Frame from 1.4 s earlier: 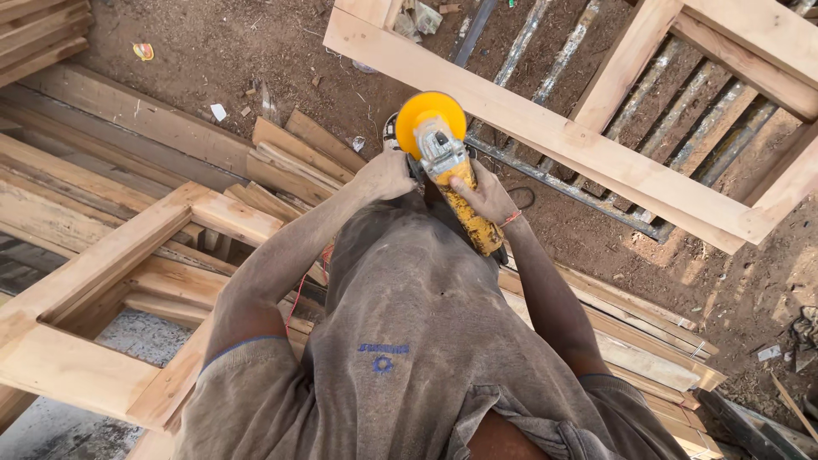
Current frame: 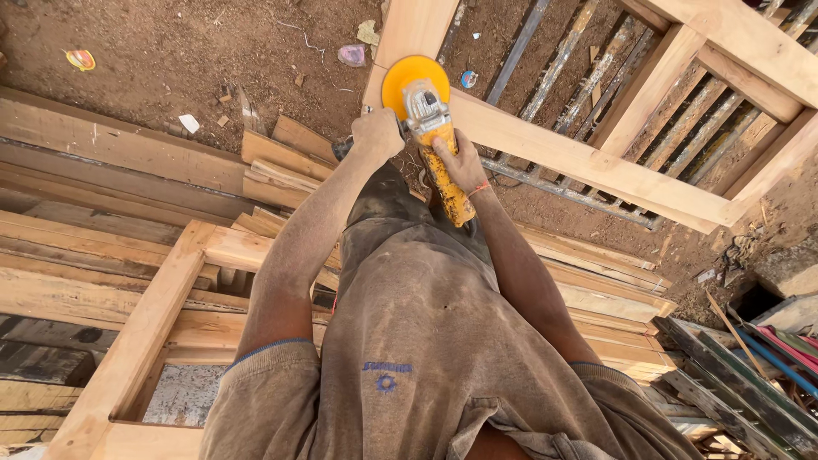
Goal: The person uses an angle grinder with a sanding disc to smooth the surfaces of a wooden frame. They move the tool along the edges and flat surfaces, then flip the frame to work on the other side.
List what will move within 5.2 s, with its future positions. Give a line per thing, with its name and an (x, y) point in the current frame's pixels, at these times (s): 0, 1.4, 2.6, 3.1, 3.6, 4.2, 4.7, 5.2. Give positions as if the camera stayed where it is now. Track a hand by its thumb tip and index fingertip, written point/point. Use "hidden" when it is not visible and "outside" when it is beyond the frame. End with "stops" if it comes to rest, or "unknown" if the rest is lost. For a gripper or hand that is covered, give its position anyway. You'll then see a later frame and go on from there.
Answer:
yellow angle grinder with sanding disc: (435, 135) (448, 79) (412, 123) (406, 130) (511, 168) (614, 207) (621, 184) (614, 223)
left hand: (391, 135)/(385, 124) (397, 78)/(391, 72) (379, 115)/(361, 112) (374, 131)/(357, 135) (485, 164)/(466, 158) (584, 191)/(575, 184) (597, 176)/(578, 158) (583, 208)/(572, 202)
right hand: (434, 134)/(444, 124) (452, 77)/(465, 75) (417, 129)/(432, 111) (414, 143)/(426, 124) (524, 183)/(533, 168) (629, 214)/(625, 205) (645, 192)/(639, 181) (633, 232)/(637, 218)

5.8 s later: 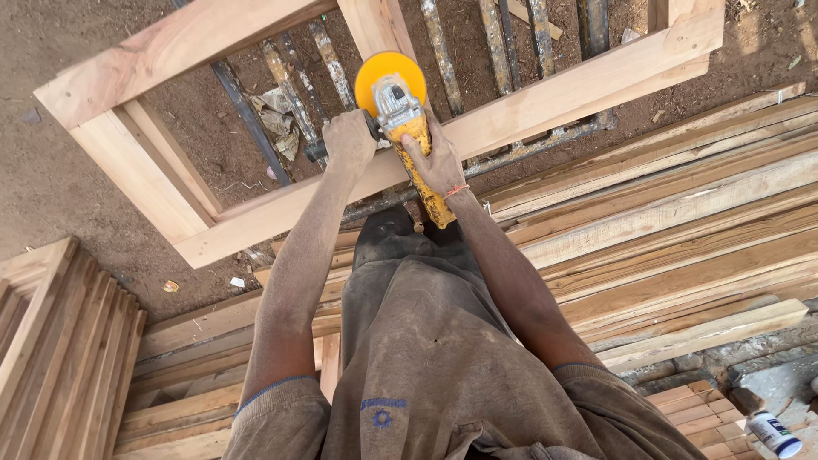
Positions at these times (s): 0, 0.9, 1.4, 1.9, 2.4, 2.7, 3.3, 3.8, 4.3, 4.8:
yellow angle grinder with sanding disc: (406, 130) (370, 75) (399, 141) (409, 171) (442, 208) (427, 204) (556, 149) (673, 107) (672, 122) (687, 80)
left hand: (362, 131)/(360, 130) (322, 52)/(314, 39) (360, 102)/(358, 94) (367, 140)/(365, 126) (408, 175)/(406, 165) (392, 179)/(389, 175) (519, 118)/(512, 111) (630, 83)/(627, 69) (618, 94)/(610, 88) (630, 54)/(624, 42)
right hand: (404, 138)/(423, 105) (363, 78)/(387, 71) (393, 143)/(414, 136) (406, 177)/(425, 166) (439, 220)/(454, 208) (429, 216)/(452, 201) (571, 153)/(581, 142) (703, 104)/(709, 95) (706, 115)/(716, 104) (731, 71)/(739, 63)

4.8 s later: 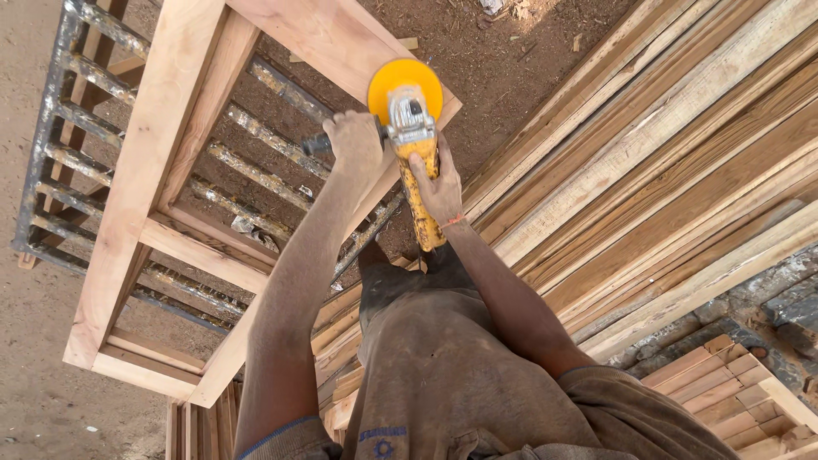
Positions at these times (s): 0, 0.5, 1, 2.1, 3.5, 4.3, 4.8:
yellow angle grinder with sanding disc: (417, 148) (427, 147) (428, 153) (416, 187) (427, 157) (265, 26) (231, 115)
left hand: (368, 141)/(360, 131) (381, 136)/(370, 123) (374, 124)/(366, 120) (382, 179)/(361, 170) (397, 162)/(383, 154) (225, 43)/(226, 37) (207, 120)/(201, 119)
right hand: (411, 157)/(436, 127) (426, 155)/(452, 129) (423, 149)/(447, 122) (417, 195)/(438, 163) (427, 169)/(446, 138) (241, 38)/(273, 11) (197, 125)/(231, 85)

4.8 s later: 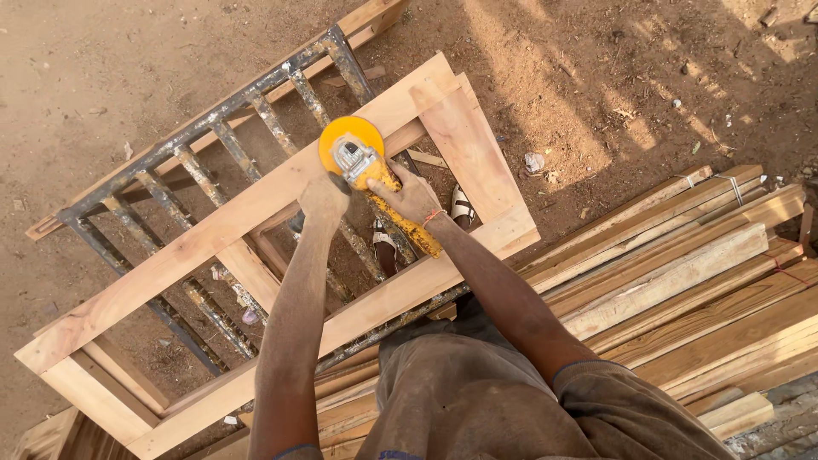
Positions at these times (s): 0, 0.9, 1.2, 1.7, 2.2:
yellow angle grinder with sanding disc: (374, 176) (412, 148) (456, 133) (453, 151) (452, 137)
left hand: (343, 170)/(333, 167) (378, 163)/(364, 161) (411, 137)/(407, 133) (402, 157)/(397, 149) (406, 135)/(405, 130)
right hand: (370, 180)/(392, 156) (415, 154)/(423, 128) (461, 133)/(479, 119) (454, 144)/(463, 127) (459, 132)/(473, 120)

